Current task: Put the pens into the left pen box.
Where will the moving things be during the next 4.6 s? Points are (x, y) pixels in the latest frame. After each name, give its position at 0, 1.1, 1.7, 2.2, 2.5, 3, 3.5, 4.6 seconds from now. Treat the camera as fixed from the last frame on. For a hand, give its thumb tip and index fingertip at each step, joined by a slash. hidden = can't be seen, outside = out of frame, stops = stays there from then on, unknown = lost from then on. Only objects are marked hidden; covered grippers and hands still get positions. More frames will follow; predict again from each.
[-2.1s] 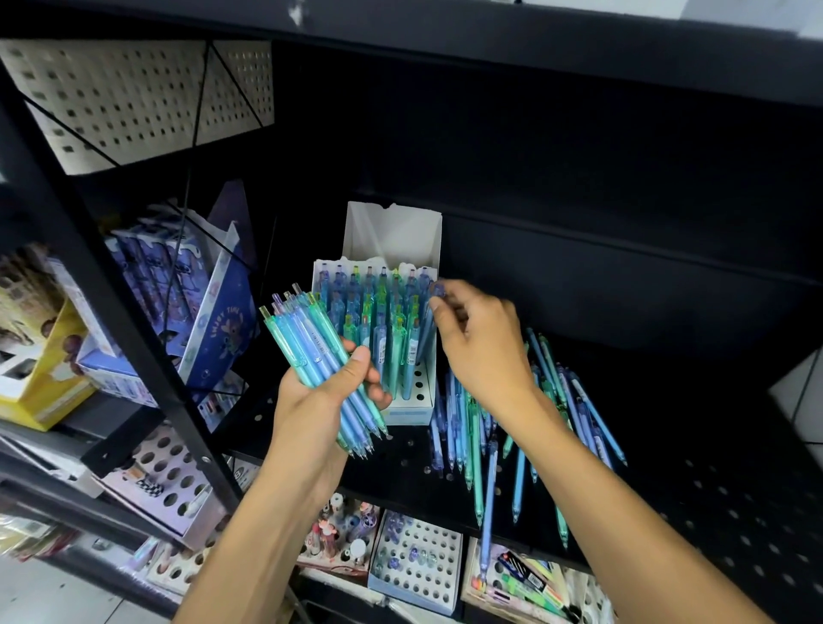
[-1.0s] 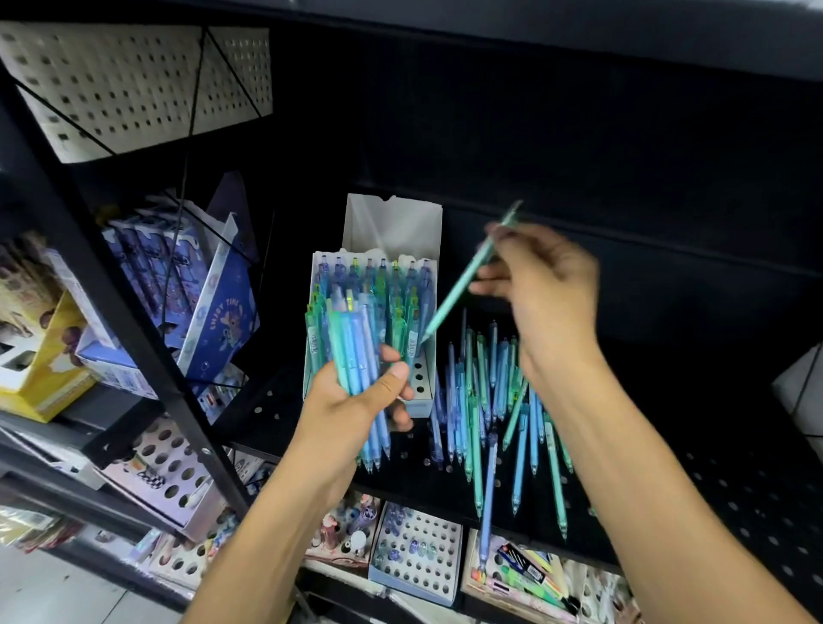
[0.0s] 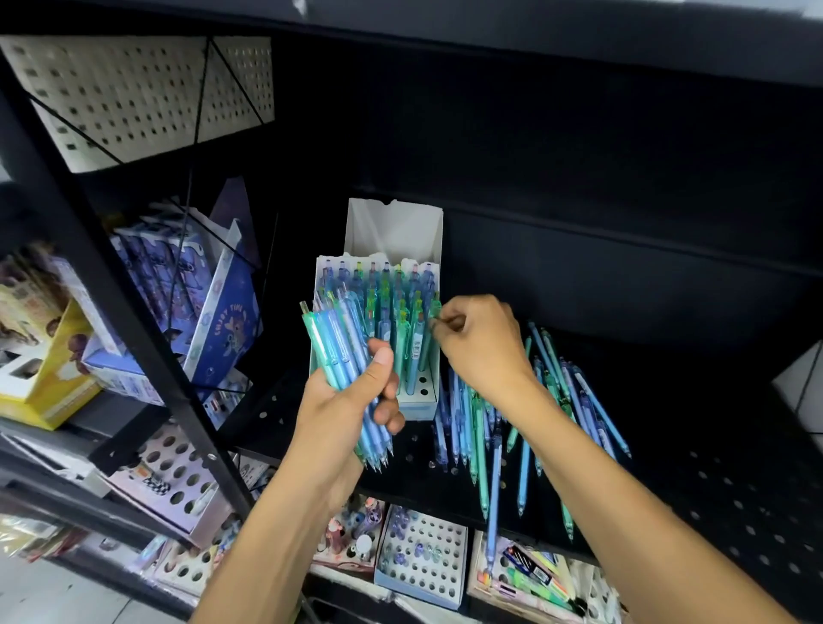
white pen box with blue base: (381, 340) (381, 340) (381, 340) (381, 340) (381, 340) (381, 340) (381, 340) (439, 306)
bunch of blue and green pens: (348, 373) (312, 382) (342, 385) (391, 394) (333, 383) (327, 380) (316, 377) (324, 320)
light blue pen: hidden (472, 313) (431, 344) (432, 343) (433, 343) (433, 343) hidden hidden
periwinkle pen: hidden hidden hidden (420, 365) (477, 319) (449, 340) (431, 354) (501, 330)
left hand: (394, 353)/(394, 352) (350, 363)/(359, 358) (384, 367)/(389, 361) (436, 391)/(437, 381) (372, 368)/(378, 372) (365, 362)/(372, 365) (356, 357)/(362, 360) (373, 302)/(354, 310)
right hand: (434, 316)/(436, 328) (475, 287)/(474, 285) (419, 330)/(437, 354) (432, 330)/(427, 321) (495, 297)/(491, 287) (463, 317)/(460, 308) (431, 349)/(431, 339) (501, 388)/(502, 285)

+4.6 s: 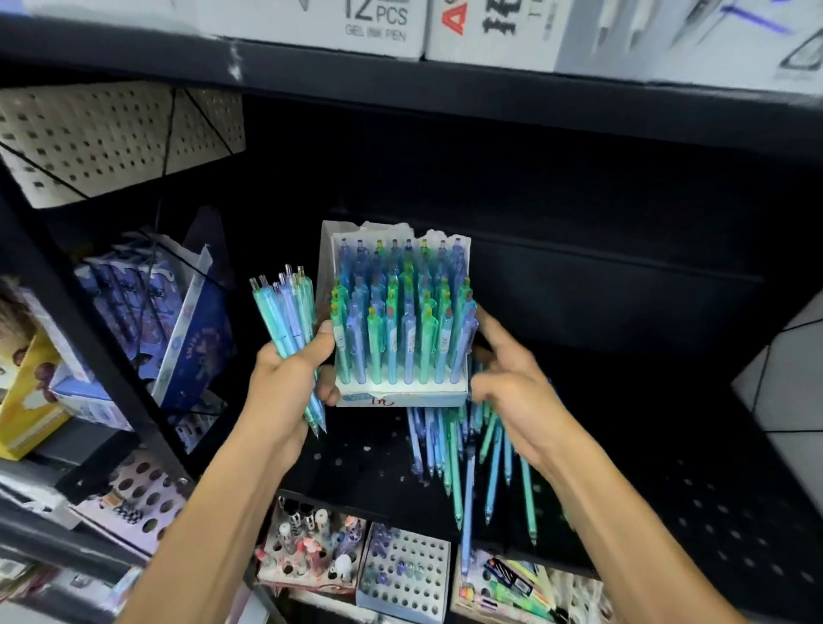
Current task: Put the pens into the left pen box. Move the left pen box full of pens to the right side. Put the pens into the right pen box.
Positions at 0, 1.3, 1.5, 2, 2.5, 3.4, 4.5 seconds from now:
white pen box with blue base: (401, 324) (650, 376) (659, 374) (667, 380) stops
white pen box with green label: (332, 257) (332, 257) (332, 257) (377, 294) (391, 317) (364, 343) (309, 330)
bunch of blue and green pens: (291, 341) (447, 312) (397, 311) (397, 339) (388, 345) (326, 381) (274, 384)
left hand: (339, 322)/(320, 330) (472, 319)/(473, 313) (402, 330)/(400, 334) (385, 359)/(384, 349) (390, 367)/(388, 371) (360, 365)/(372, 364) (298, 376)/(309, 366)
right hand: (465, 400)/(463, 302) (704, 427)/(761, 402) (703, 415)/(760, 398) (488, 398)/(510, 343) (409, 387)/(420, 343) (393, 348)/(390, 337) (316, 284)/(333, 306)

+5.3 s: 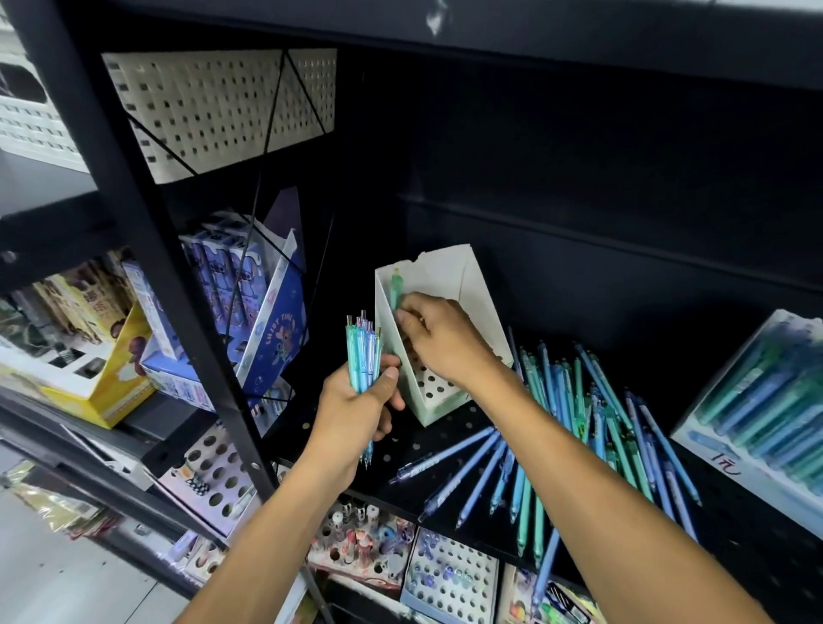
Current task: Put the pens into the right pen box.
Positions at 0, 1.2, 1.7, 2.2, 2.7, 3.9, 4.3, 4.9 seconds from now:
bunch of blue and green pens: (364, 378) (363, 367) (315, 373) (323, 371) (332, 380) (321, 377) (358, 380) (310, 385)
green pen: (397, 302) (372, 294) stops
green pen: hidden hidden (415, 297) (375, 304) stops
periwinkle pen: hidden hidden hidden hidden (436, 272) (383, 314) stops
periwinkle pen: hidden hidden hidden hidden hidden hidden (378, 341) (409, 311)
left hand: (389, 370)/(398, 364) (393, 343)/(398, 358) (341, 351)/(351, 351) (352, 352)/(363, 353) (359, 364)/(370, 367) (354, 357)/(364, 358) (397, 370)/(407, 377) (342, 364)/(352, 361)
right hand: (395, 308)/(394, 326) (388, 329)/(385, 328) (436, 260)/(430, 259) (377, 275)/(386, 284) (455, 261)/(445, 255) (387, 305)/(388, 299) (387, 318)/(381, 314) (420, 302)/(419, 301)

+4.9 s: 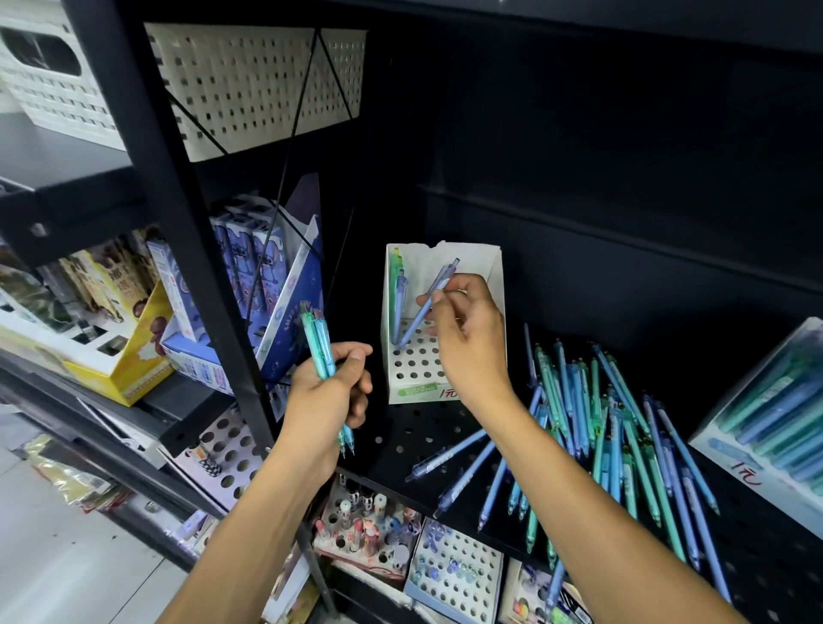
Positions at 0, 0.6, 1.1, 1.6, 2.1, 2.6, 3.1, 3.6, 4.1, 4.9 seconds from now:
bunch of blue and green pens: (327, 373) (346, 369) (366, 376) (371, 377) (322, 373) (346, 376) hidden hidden hidden hidden
periwinkle pen: (428, 304) (407, 311) (404, 314) (402, 316) (400, 319) hidden hidden hidden hidden hidden
light blue pen: hidden hidden (373, 366) (411, 340) (437, 321) (404, 331) (400, 332) (400, 332) (400, 332) hidden
light blue pen: hidden hidden hidden hidden hidden (351, 370) (459, 302) (431, 327) (406, 335) (404, 338)
green pen: hidden hidden hidden hidden hidden (338, 363) (347, 361) (330, 357) (342, 350) (426, 333)
left hand: (359, 354)/(369, 351) (384, 353)/(394, 349) (408, 369)/(417, 372) (410, 373)/(419, 377) (357, 355)/(369, 351) (385, 362)/(394, 360) (381, 366)/(392, 373) (364, 361)/(376, 364) (378, 353)/(390, 358) (439, 356)/(448, 350)
right hand: (440, 295)/(439, 293) (406, 306)/(412, 307) (388, 333)/(377, 323) (445, 302)/(436, 296) (460, 298)/(459, 298) (409, 312)/(418, 316) (493, 272)/(483, 276) (444, 304)/(437, 298) (411, 317)/(413, 313) (433, 309)/(424, 303)

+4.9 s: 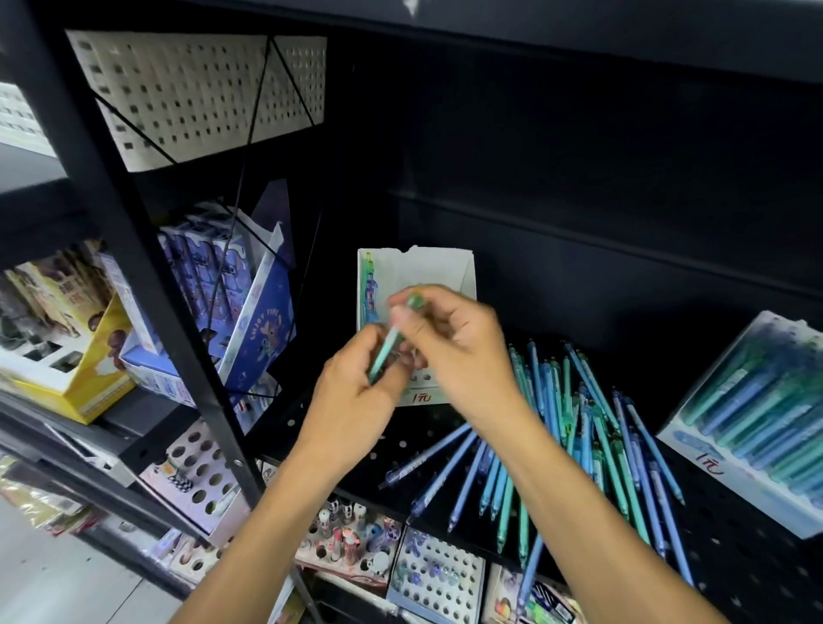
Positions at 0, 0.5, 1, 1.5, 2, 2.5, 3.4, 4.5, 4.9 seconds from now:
green pen: (392, 338) (406, 292) (393, 291) (381, 293) stops
bunch of periwinkle and green pens: hidden hidden hidden hidden (473, 446) (473, 437) (521, 403) (545, 388) (550, 406)
few mint green pens: hidden hidden hidden hidden hidden hidden hidden (629, 479) (648, 474)
left hand: (406, 361)/(414, 355) (393, 369)/(359, 329) (393, 369)/(362, 329) (384, 362)/(349, 327) (479, 481)/(462, 424) (473, 466)/(479, 435) (544, 432)/(551, 395) (550, 374)/(570, 374) (557, 389)/(574, 386)
right hand: (398, 314)/(388, 308) (415, 262)/(413, 263) (393, 267)/(395, 276) (404, 301)/(406, 298) (556, 506)/(583, 522) (570, 488)/(578, 494) (615, 381)/(598, 390) (616, 494)/(682, 526) (660, 519)/(697, 527)

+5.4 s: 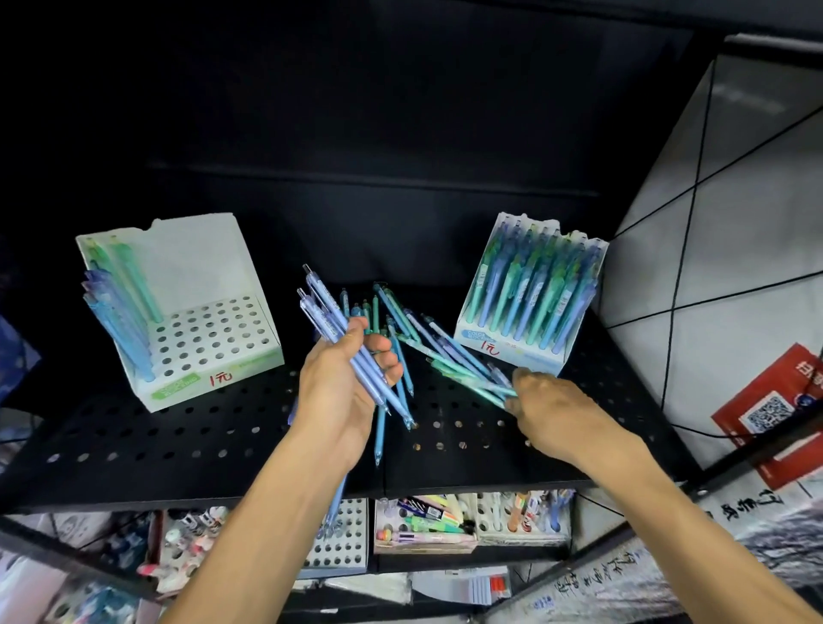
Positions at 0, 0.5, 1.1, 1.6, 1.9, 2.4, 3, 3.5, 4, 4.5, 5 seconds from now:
bunch of periwinkle and green pens: (355, 347) (420, 368) (396, 350) (365, 352) (410, 344) (367, 357) (366, 352) (365, 356) (329, 355) (322, 346) outside
few mint green pens: (460, 373) (490, 313) (392, 346) hidden hidden hidden hidden hidden hidden hidden hidden
green pen: hidden (493, 393) (493, 393) (463, 369) (467, 349) hidden hidden hidden hidden hidden hidden
light blue pen: hidden hidden (476, 362) (476, 362) (466, 354) (448, 339) hidden hidden hidden hidden hidden
periwinkle pen: hidden hidden hidden hidden hidden hidden (470, 353) (368, 333) hidden hidden hidden
blue pen: hidden hidden hidden hidden hidden hidden (435, 338) (435, 338) (427, 334) (360, 320) (174, 248)
left hand: (360, 327)/(372, 323) (461, 320)/(463, 336) (399, 304)/(413, 324) (386, 308)/(386, 315) (445, 305)/(436, 323) (395, 307)/(384, 316) (387, 316)/(394, 324) (374, 304)/(383, 323) (349, 303)/(358, 322) (352, 297)/(338, 316) (11, 326)/(48, 340)
right hand: (505, 399)/(519, 398) (486, 349)/(491, 350) (489, 351)/(489, 324) (509, 399)/(518, 406) (457, 350)/(459, 363) (478, 359)/(480, 368) (504, 377)/(510, 385) (448, 336)/(468, 348) (449, 356)/(459, 347) (366, 349)/(392, 371) (163, 265)/(160, 256)

